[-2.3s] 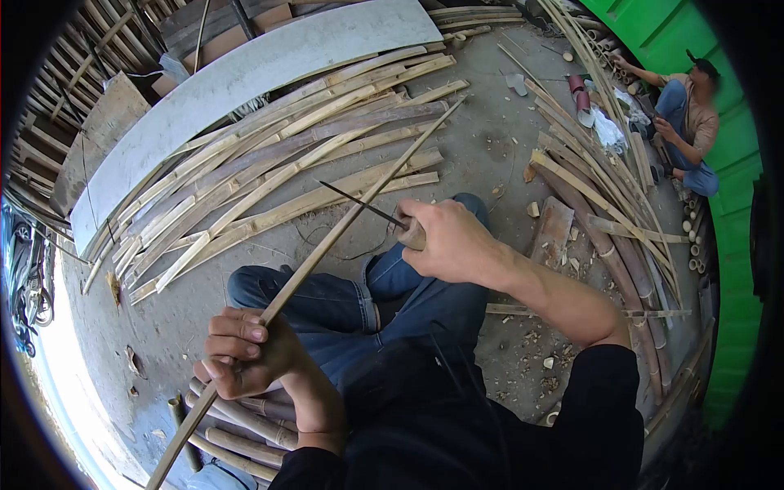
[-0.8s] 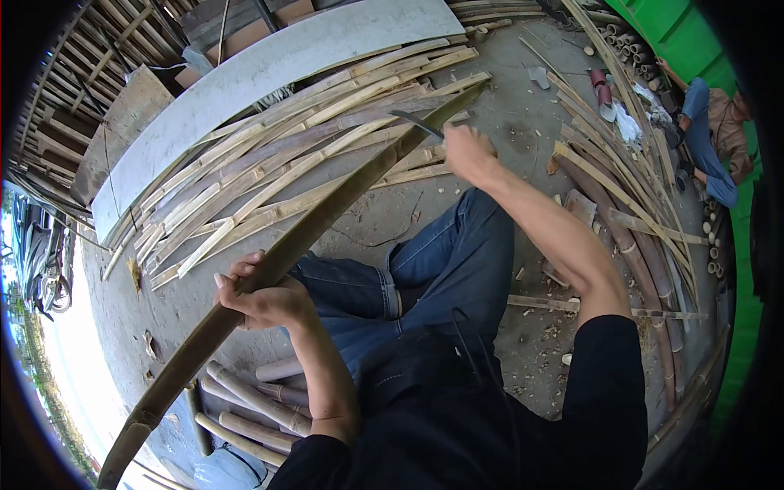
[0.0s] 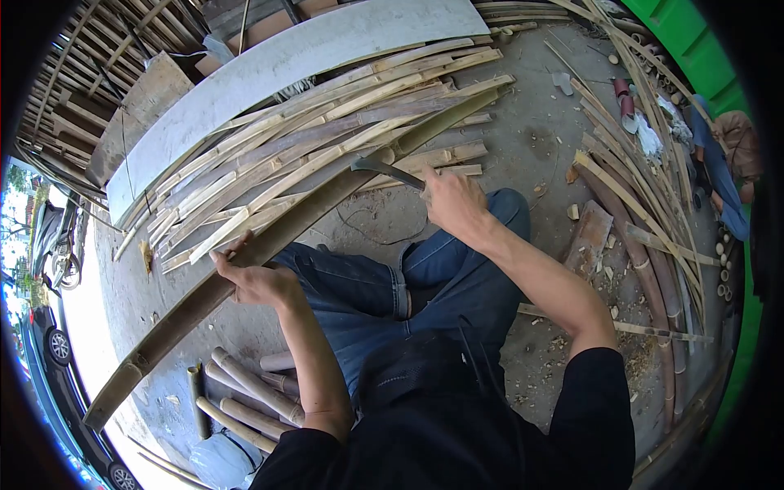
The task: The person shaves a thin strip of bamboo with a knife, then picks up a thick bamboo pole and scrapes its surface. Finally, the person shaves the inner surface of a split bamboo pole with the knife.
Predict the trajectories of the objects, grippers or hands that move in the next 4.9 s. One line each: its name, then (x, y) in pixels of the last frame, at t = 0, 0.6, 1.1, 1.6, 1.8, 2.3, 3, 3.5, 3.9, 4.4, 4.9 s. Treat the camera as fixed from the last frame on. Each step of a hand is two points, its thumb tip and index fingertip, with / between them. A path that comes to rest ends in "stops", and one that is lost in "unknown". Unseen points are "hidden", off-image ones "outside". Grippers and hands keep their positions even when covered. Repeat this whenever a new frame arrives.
long split bamboo strip: (300, 218) (319, 219) (327, 223) (328, 214) (339, 209) (333, 213) (332, 215) (325, 222) (332, 218) (328, 214) (337, 221)
curved knife with wooden handle: (402, 176) (389, 174) (452, 127) (403, 171) (409, 149) (426, 153) (456, 127) (404, 158) (454, 128) (414, 148) (418, 156)
left hand: (214, 256)/(231, 247) (219, 266)/(240, 260) (227, 270)/(250, 261) (223, 257)/(242, 247) (229, 255)/(246, 243) (228, 263)/(248, 255) (192, 299)/(225, 283) (201, 289)/(227, 274) (193, 295)/(223, 279) (216, 268)/(242, 254) (223, 281)/(248, 265)
right hand: (438, 197)/(434, 182) (424, 195)/(426, 175) (462, 164)/(468, 146) (433, 190)/(435, 168) (443, 175)/(446, 157) (459, 168)/(455, 154) (468, 167)/(482, 147) (452, 168)/(454, 151) (477, 166)/(484, 145) (448, 175)/(451, 154) (454, 177)/(453, 160)

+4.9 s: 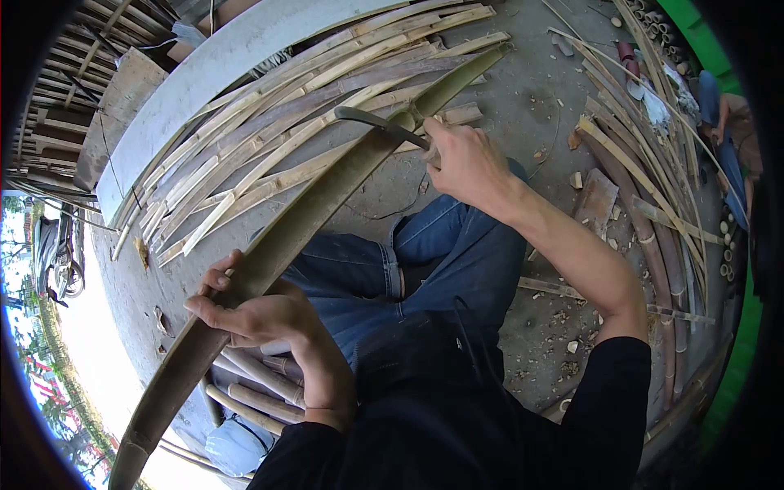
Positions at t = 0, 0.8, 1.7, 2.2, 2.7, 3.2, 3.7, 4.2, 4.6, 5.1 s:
long split bamboo strip: (301, 223) (305, 197) (318, 194) (302, 181) (282, 297) (233, 251) (251, 245) (268, 230) (269, 238) (280, 219)
curved knife with wooden handle: (398, 131) (411, 112) (419, 101) (427, 86) (520, 130) (471, 93) (419, 107) (316, 192) (371, 132) (446, 95)
left hand: (187, 308)/(212, 285) (177, 292)/(202, 270) (167, 324)/(190, 308) (138, 300)/(148, 295) (82, 418)/(95, 427) (99, 389)/(111, 390) (158, 352)/(170, 347) (172, 337)/(184, 333) (181, 347)/(190, 338) (184, 343)/(192, 331)
right hand: (441, 153)/(440, 133) (447, 134)/(445, 118) (454, 124)/(456, 114) (459, 97)/(457, 88) (522, 148)/(530, 141) (463, 114)/(469, 107) (422, 115)/(425, 124) (330, 203)/(341, 209) (372, 134)/(377, 151) (445, 95)/(448, 109)

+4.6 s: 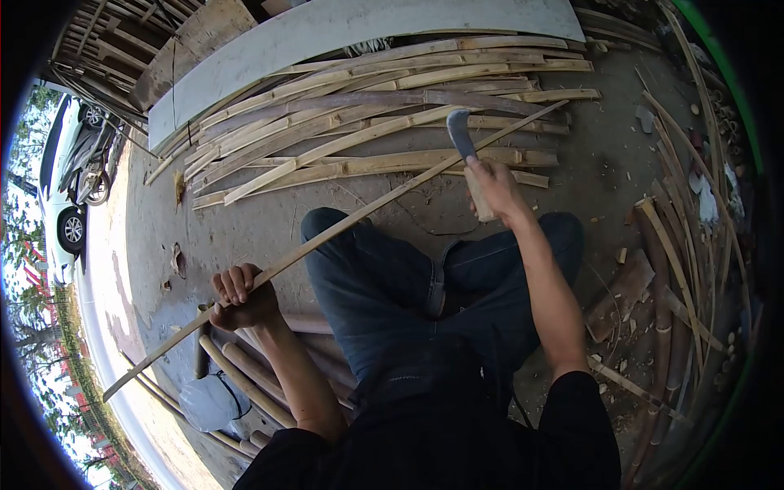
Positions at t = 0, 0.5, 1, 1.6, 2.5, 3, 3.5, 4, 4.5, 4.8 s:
long split bamboo strip: (341, 227) (359, 212) (357, 208) (366, 207) (380, 199) (389, 188) (393, 189) (384, 192) stops
curved knife with wooden handle: (469, 156) (538, 140) (524, 132) (523, 137) (497, 130) (462, 159) (523, 117) (584, 178) (677, 230) (614, 210)
left hand: (211, 309)/(223, 302) (217, 308)/(228, 296) (213, 298)/(225, 291) (218, 297)/(230, 292) (219, 288)/(232, 290) (208, 280)/(223, 283) (206, 287)/(221, 288) (209, 286)/(223, 283) (214, 280)/(226, 281) (215, 273)/(230, 274)
right hand: (471, 159)/(467, 176) (538, 140)/(534, 153) (522, 131)/(516, 141) (522, 138)/(512, 149) (495, 140)/(500, 146) (483, 185)/(496, 155) (514, 133)/(526, 121) (534, 203)/(546, 192) (647, 230)/(655, 227) (593, 220)/(598, 227)

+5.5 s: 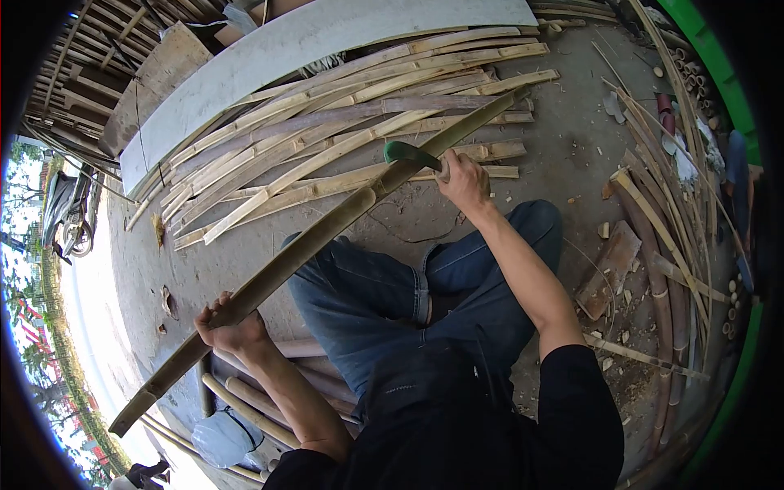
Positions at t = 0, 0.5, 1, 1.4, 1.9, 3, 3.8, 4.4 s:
long split bamboo strip: (343, 214) (343, 230) (337, 234) (333, 248) (335, 229) (316, 239) (307, 253) (284, 262)
curved knife with wooden handle: (424, 159) (443, 156) (436, 157) (480, 141) (439, 180) (488, 130) (447, 161) (557, 161)
left hand: (202, 310)/(210, 308) (193, 341)/(207, 344) (191, 349)/(202, 350) (195, 362)/(206, 363) (192, 335)/(201, 333) (157, 386)/(166, 388) (151, 381)/(158, 385) (165, 372)/(173, 375)
right hand: (441, 177)/(448, 157) (462, 182)/(471, 157) (447, 183)/(456, 165) (481, 168)/(489, 148) (457, 189)/(460, 176) (491, 157)/(503, 142) (459, 193)/(471, 167) (546, 178)/(557, 178)

